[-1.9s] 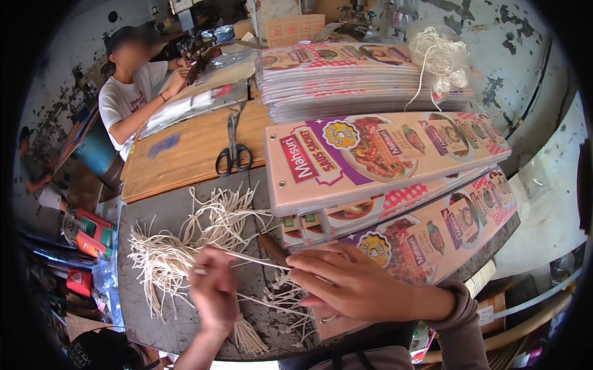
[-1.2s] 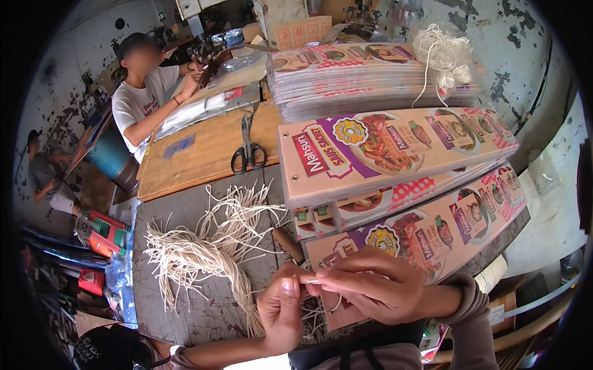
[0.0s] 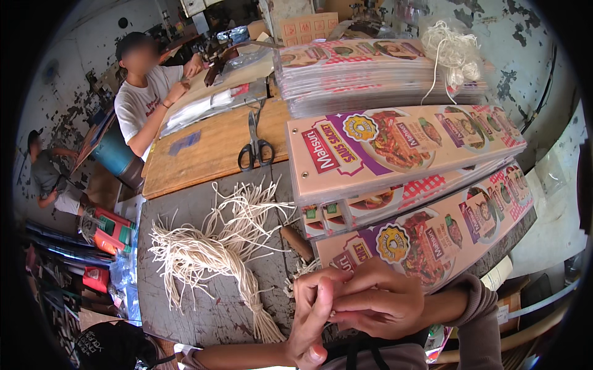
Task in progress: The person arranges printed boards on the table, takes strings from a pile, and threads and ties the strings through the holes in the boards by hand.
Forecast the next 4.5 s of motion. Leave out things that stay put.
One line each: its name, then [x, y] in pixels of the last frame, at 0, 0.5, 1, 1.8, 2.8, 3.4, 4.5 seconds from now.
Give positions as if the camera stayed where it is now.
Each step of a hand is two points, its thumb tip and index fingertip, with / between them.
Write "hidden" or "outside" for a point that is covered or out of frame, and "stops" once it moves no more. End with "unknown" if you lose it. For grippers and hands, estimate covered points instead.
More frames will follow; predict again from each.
white string: [332, 314] [336, 305] [343, 296] [316, 299] [314, 295] [307, 291] [307, 283]
left hand: [303, 360]/[306, 270] [341, 313]/[340, 308] [335, 302]/[338, 296] [314, 310]/[318, 300] [275, 301]/[304, 296] [305, 300]/[305, 280] [301, 287]/[309, 281]
right hand: [328, 319]/[333, 306] [344, 300]/[348, 293] [339, 301]/[343, 290] [323, 305]/[322, 295] [318, 339]/[316, 336] [318, 301]/[320, 290] [316, 297]/[322, 283]

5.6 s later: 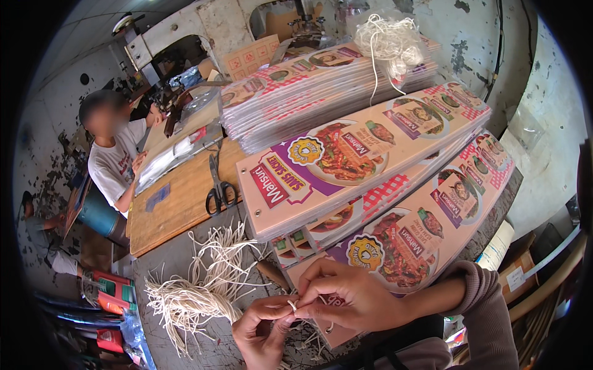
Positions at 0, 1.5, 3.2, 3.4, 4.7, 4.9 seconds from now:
printed Mahsuri board: [370, 148] [370, 148] [372, 146] [373, 144] [434, 225] [431, 226]
white string: [294, 305] [296, 315] [344, 289] [344, 289] hidden hidden
left hand: [292, 318]/[288, 312] [293, 328]/[287, 328] [274, 290]/[263, 291] [274, 292]/[265, 293] [246, 280]/[245, 279] [238, 278]/[234, 269]
right hand: [303, 317]/[304, 309] [319, 319]/[320, 306] [365, 188]/[362, 175] [361, 187]/[358, 173] [444, 270]/[417, 236] [446, 273]/[417, 242]

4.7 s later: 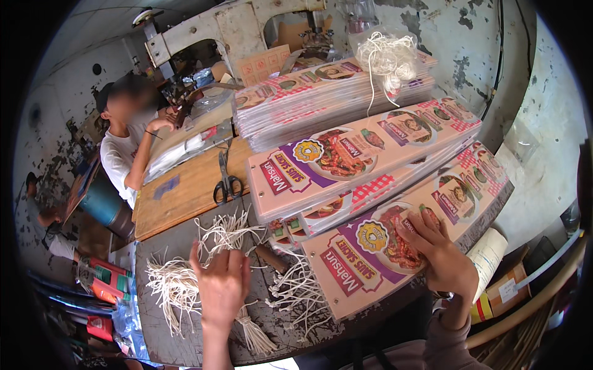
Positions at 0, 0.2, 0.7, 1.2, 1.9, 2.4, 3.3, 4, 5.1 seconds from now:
white string: hidden hidden hidden [293, 337] [368, 315] [342, 322] [331, 329] [322, 329] [343, 332]
left hand: [244, 264]/[243, 262] [237, 263]/[234, 253] [265, 308]/[264, 314] [323, 355]/[328, 367] [316, 298]/[315, 292] [327, 314]/[337, 304] [327, 318]/[340, 305] [327, 320]/[337, 298] [328, 320]/[337, 301]
right hand: [429, 266]/[402, 231] [431, 268]/[403, 237] [385, 305]/[377, 297] [346, 360]/[337, 356] [443, 272]/[445, 263] [357, 305]/[346, 293] [354, 313]/[347, 305] [342, 312]/[350, 312] [341, 314]/[347, 308]

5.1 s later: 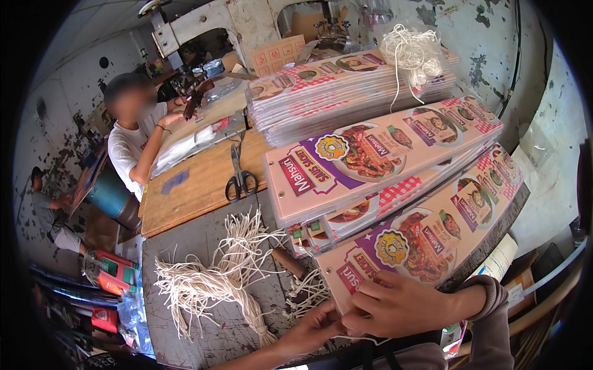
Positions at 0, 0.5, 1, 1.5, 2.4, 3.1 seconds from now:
white string: [359, 339] [359, 337] [366, 341] [354, 330] [359, 313] [368, 314]
left hand: [344, 325]/[353, 306] [344, 321]/[348, 298] [339, 315]/[344, 310] [285, 290]/[282, 290] [249, 262]/[255, 261] [309, 271]/[319, 265]
right hand: [360, 322]/[367, 317] [366, 323]/[371, 316] [353, 328]/[364, 310] [412, 328]/[412, 313] [348, 251]/[342, 235] [358, 271]/[337, 245]

